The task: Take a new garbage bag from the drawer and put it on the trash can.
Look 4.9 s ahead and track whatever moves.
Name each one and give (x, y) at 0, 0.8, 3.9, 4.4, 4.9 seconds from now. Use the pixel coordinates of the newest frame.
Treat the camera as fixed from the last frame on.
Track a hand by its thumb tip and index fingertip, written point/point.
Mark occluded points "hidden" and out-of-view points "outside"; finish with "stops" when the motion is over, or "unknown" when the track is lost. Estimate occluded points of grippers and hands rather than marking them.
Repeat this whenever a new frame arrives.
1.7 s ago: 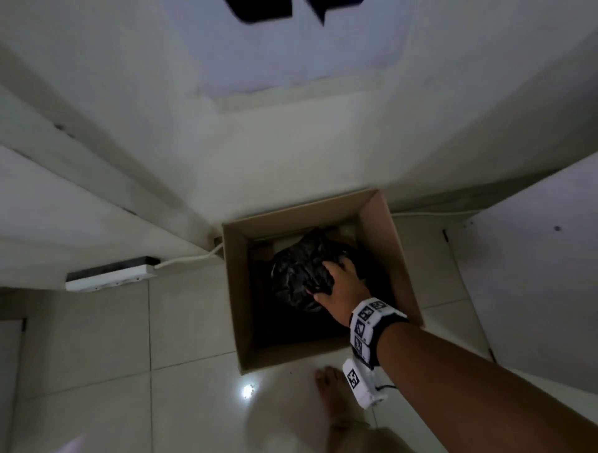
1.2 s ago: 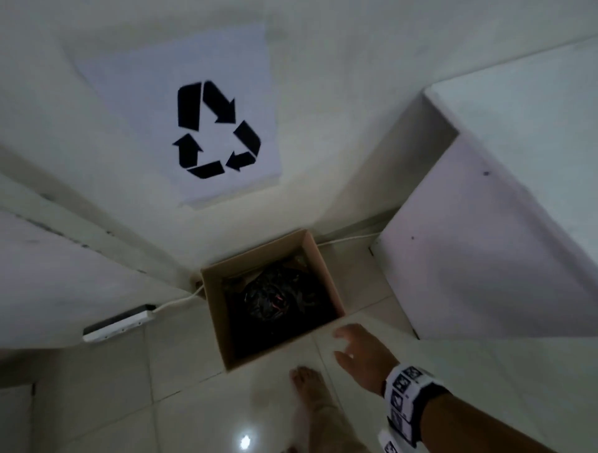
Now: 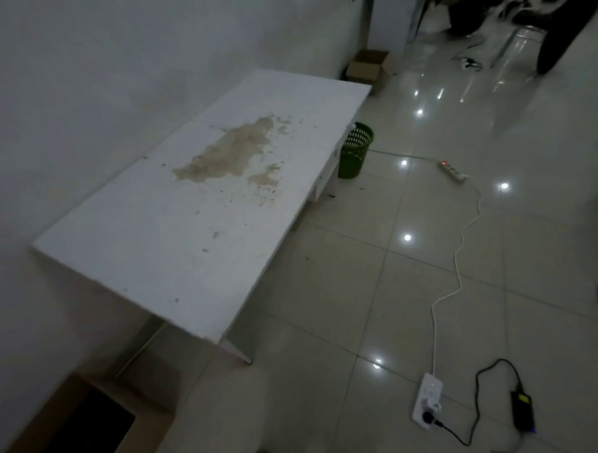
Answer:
white desk drawer: (342, 142) (342, 142) hidden (372, 134) (375, 139)

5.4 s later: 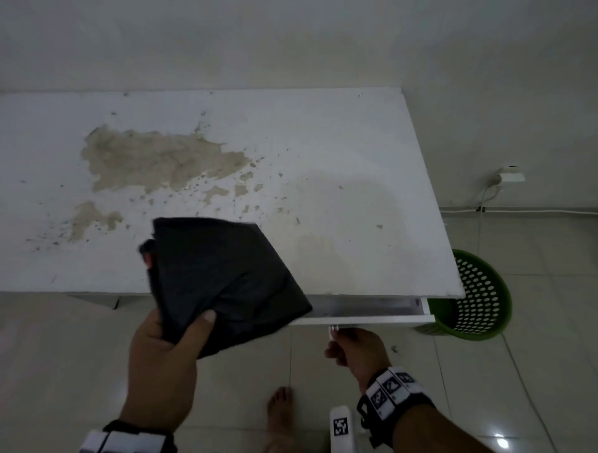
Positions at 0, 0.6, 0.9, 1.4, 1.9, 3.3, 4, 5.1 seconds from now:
white desk drawer: (350, 315) hidden hidden hidden (480, 403) hidden hidden hidden
new black garbage bag: (222, 280) (238, 252) (312, 256) (484, 286) outside outside outside outside
left hand: (217, 311)/(209, 295) (213, 272)/(214, 247) (278, 262)/(283, 243) (468, 315)/(429, 277) outside outside outside outside
right hand: (333, 333)/(330, 344) (330, 314)/(327, 320) (370, 278)/(334, 285) (497, 324)/(498, 298) outside outside outside outside

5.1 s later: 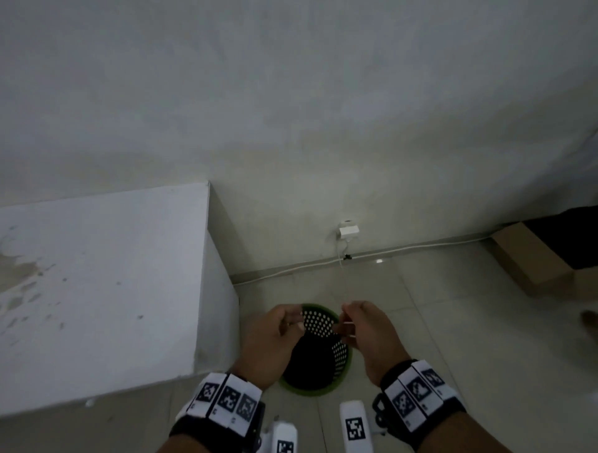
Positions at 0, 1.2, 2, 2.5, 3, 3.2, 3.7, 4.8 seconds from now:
new black garbage bag: (311, 362) (315, 369) (308, 362) (307, 355) (303, 348) (303, 333) (306, 342) (306, 352)
left hand: (300, 323)/(301, 308) (314, 372)/(315, 364) (295, 339)/(298, 339) (275, 337)/(272, 336) (267, 331)/(275, 333) (273, 316)/(276, 308) (287, 319)/(280, 330) (264, 356)/(266, 362)
right hand: (348, 305)/(342, 315) (314, 352)/(317, 356) (313, 341)/(310, 340) (346, 320)/(346, 320) (337, 311)/(337, 310) (325, 303)/(331, 292) (324, 322)/(340, 327) (351, 351)/(354, 352)

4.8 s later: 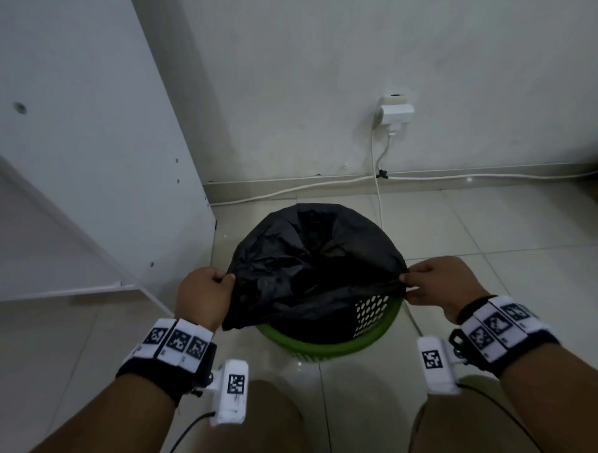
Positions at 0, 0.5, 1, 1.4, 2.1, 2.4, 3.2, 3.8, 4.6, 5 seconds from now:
new black garbage bag: (313, 266) (309, 253) (313, 257) (314, 250) (313, 265) (313, 265) (308, 267) (308, 259) (311, 259) (312, 277)
left hand: (230, 273)/(232, 286) (221, 277)/(229, 277) (233, 283)/(237, 278) (232, 280)/(240, 265) (225, 299)/(231, 300) (225, 267)/(235, 269) (239, 265)/(235, 277) (250, 282)/(245, 277) (230, 285)/(242, 273) (276, 292)/(260, 272)
right hand: (402, 280)/(406, 283) (397, 265)/(393, 270) (393, 257)/(391, 250) (385, 248)/(378, 245) (393, 287)/(402, 287) (394, 261)/(395, 264) (387, 255)/(388, 270) (379, 276)/(375, 272) (391, 266)/(396, 264) (384, 260)/(373, 274)

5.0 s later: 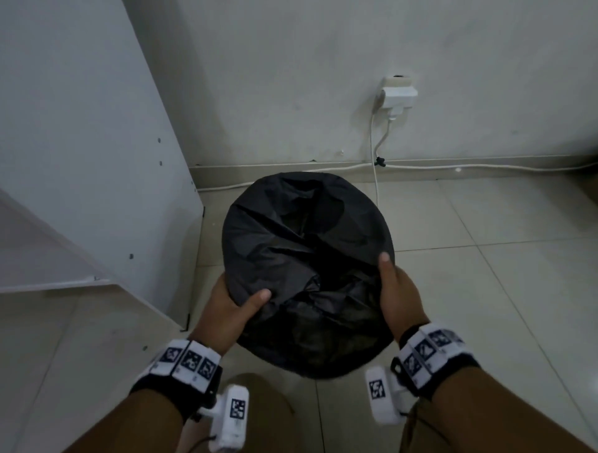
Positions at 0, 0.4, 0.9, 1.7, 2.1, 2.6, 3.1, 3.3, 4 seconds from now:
new black garbage bag: (308, 271) (313, 271) (312, 263) (307, 259) (307, 252) (306, 244) (303, 239) stops
left hand: (270, 287)/(252, 265) (269, 286)/(264, 271) (267, 284)/(266, 282) (308, 307)/(287, 283) (309, 302)/(297, 289) (303, 310)/(313, 306) (305, 319)/(307, 309) (303, 314)/(303, 310) (283, 308)/(279, 307)
right hand: (385, 254)/(372, 268) (384, 268)/(365, 291) (354, 274)/(355, 272) (334, 307)/(336, 298) (332, 310)/(334, 327) (317, 309)/(313, 321) (305, 327)/(312, 317) (313, 315)/(325, 304) (330, 304)/(326, 302)

